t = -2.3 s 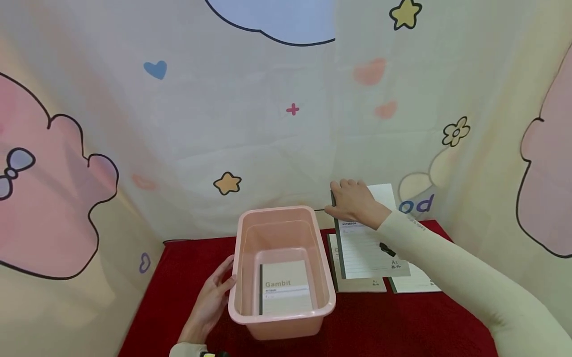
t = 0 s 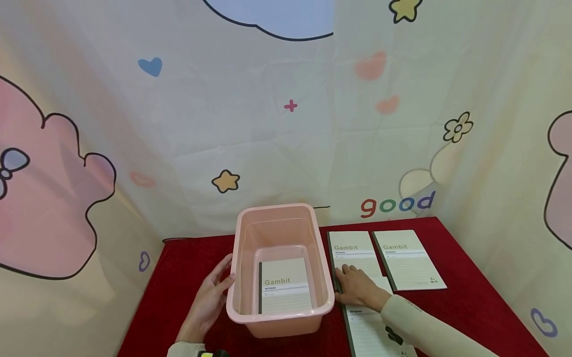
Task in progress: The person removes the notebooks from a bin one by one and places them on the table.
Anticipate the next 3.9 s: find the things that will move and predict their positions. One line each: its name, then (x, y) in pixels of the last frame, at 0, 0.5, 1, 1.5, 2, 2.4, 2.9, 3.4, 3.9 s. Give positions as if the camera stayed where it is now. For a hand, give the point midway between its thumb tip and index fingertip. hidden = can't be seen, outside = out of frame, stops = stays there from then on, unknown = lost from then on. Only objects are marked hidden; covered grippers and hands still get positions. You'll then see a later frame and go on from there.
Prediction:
right hand: (335, 279) (334, 276) (341, 254) (338, 239) (322, 221) (298, 214) (279, 212) (266, 212) (262, 218)

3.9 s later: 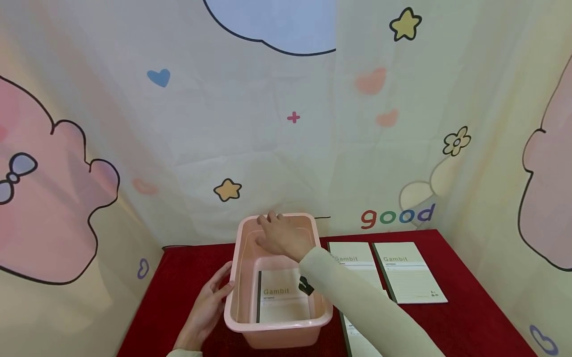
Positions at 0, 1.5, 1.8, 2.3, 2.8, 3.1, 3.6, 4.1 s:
white Gambit notebook: (282, 298) (282, 298) (282, 298) (282, 298) (281, 295) (281, 292) (287, 283) (285, 273)
right hand: (263, 226) (269, 268) (267, 270) (264, 267) (262, 267) (261, 262) (266, 254) (263, 239)

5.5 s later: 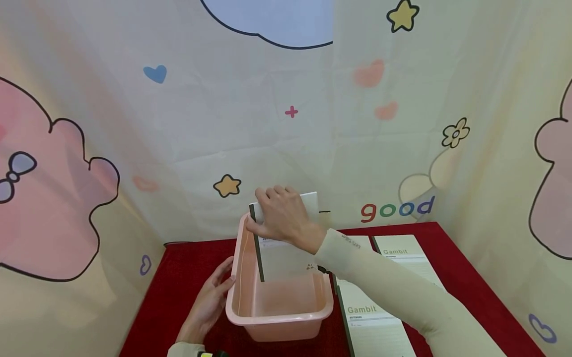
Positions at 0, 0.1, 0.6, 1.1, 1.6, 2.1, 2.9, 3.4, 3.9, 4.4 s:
white Gambit notebook: (287, 237) (288, 235) (312, 231) (367, 243) (411, 269) (438, 306) (439, 315) (436, 317) (435, 323) (437, 325)
right hand: (262, 209) (264, 207) (290, 202) (344, 209) (376, 231) (391, 259) (396, 269) (388, 275) (387, 280) unknown

